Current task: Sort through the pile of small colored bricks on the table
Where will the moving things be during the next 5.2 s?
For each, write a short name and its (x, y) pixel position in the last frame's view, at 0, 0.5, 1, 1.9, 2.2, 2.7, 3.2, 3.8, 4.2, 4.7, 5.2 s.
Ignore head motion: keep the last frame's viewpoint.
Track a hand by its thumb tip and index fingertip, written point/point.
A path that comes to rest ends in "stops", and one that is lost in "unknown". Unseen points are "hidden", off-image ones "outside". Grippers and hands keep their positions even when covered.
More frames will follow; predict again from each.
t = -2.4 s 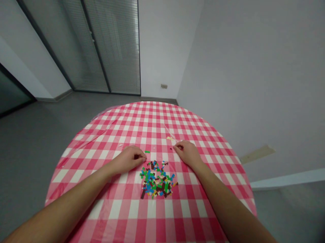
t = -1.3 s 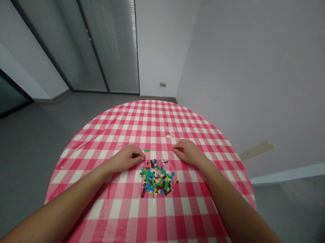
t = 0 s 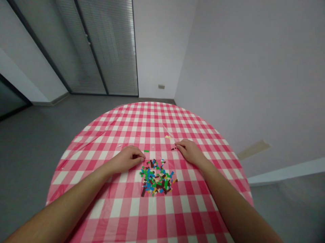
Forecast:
tiny dark brown brick: hidden hidden (165, 160) (177, 149) (176, 149) (174, 148) (171, 149) (171, 149) (171, 149) (171, 149) hidden
tiny dark brown brick: hidden hidden hidden hidden hidden hidden hidden (155, 160) (161, 154) (173, 150) hidden
left hand: (143, 159)/(146, 161) (144, 158)/(146, 161) (149, 164)/(152, 164) (147, 163)/(149, 163) (148, 163)/(148, 165) (145, 160)/(147, 163) (149, 162)/(151, 161) (154, 160)/(154, 164) (152, 156)/(152, 163) (150, 155)/(148, 164) (150, 155)/(146, 164)
right hand: (177, 145)/(174, 148) (176, 148)/(173, 149) (167, 161)/(164, 162) (179, 148)/(175, 149) (179, 148)/(173, 140) (177, 147)/(171, 141) (175, 148)/(170, 146) (155, 163)/(155, 162) (164, 155)/(161, 156) (174, 151)/(174, 152) (168, 150)/(166, 151)

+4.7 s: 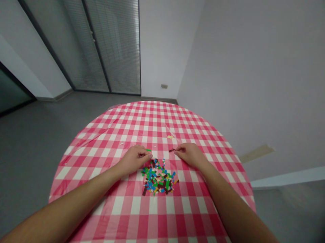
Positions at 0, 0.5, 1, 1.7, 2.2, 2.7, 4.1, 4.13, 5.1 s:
small green brick: hidden hidden hidden hidden (152, 161) (144, 149) (143, 146) (143, 146) (146, 150)
left hand: (152, 155)/(150, 163) (152, 154)/(148, 163) (151, 156)/(153, 159) (152, 164)/(153, 165) (152, 162)/(151, 165) (143, 149)/(145, 150) (142, 146)/(143, 147) (142, 146)/(143, 147) (143, 149)/(147, 150)
right hand: (176, 151)/(176, 152) (170, 150)/(168, 151) (173, 151)/(168, 151) (162, 161)/(158, 161) (159, 164)/(156, 164) (164, 160)/(162, 161) (162, 154)/(158, 153) (162, 154)/(158, 153) (157, 155)/(152, 151)

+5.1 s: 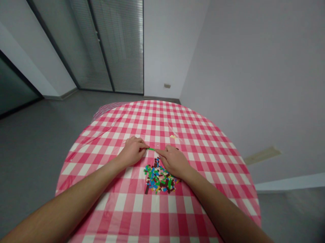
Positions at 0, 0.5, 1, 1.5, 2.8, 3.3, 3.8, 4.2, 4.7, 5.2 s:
tiny dark brown brick: hidden hidden hidden hidden (167, 169) (169, 163) (176, 150) hidden hidden hidden
left hand: (145, 148)/(150, 149) (146, 148)/(151, 147) (149, 161)/(150, 163) (150, 169)/(148, 171) (150, 168)/(150, 170) (153, 166)/(153, 168) (153, 166)/(153, 168) (152, 164)/(150, 165) (147, 160)/(149, 164) (146, 174)/(147, 177)
right hand: (160, 155)/(154, 150) (159, 154)/(153, 149) (168, 152)/(165, 151) (171, 151)/(167, 152) (170, 170)/(168, 175) (176, 163)/(170, 165) (179, 151)/(175, 152) (175, 159)/(172, 163) (168, 161)/(163, 163) (169, 159)/(165, 161)

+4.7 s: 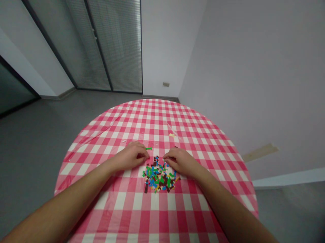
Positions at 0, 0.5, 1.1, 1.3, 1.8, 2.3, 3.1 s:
small green brick: hidden (145, 173) (141, 146) (143, 146) stops
left hand: (146, 158)/(148, 162) (145, 173)/(147, 175) (139, 146)/(140, 148) (141, 146)/(141, 148) (140, 149)/(143, 149) (148, 166)/(149, 167) (139, 148)/(142, 150)
right hand: (167, 159)/(163, 162) (168, 158)/(164, 159) (168, 156)/(164, 156) (169, 156)/(164, 157) (169, 156)/(166, 158) (169, 156)/(166, 159) (173, 156)/(168, 157)

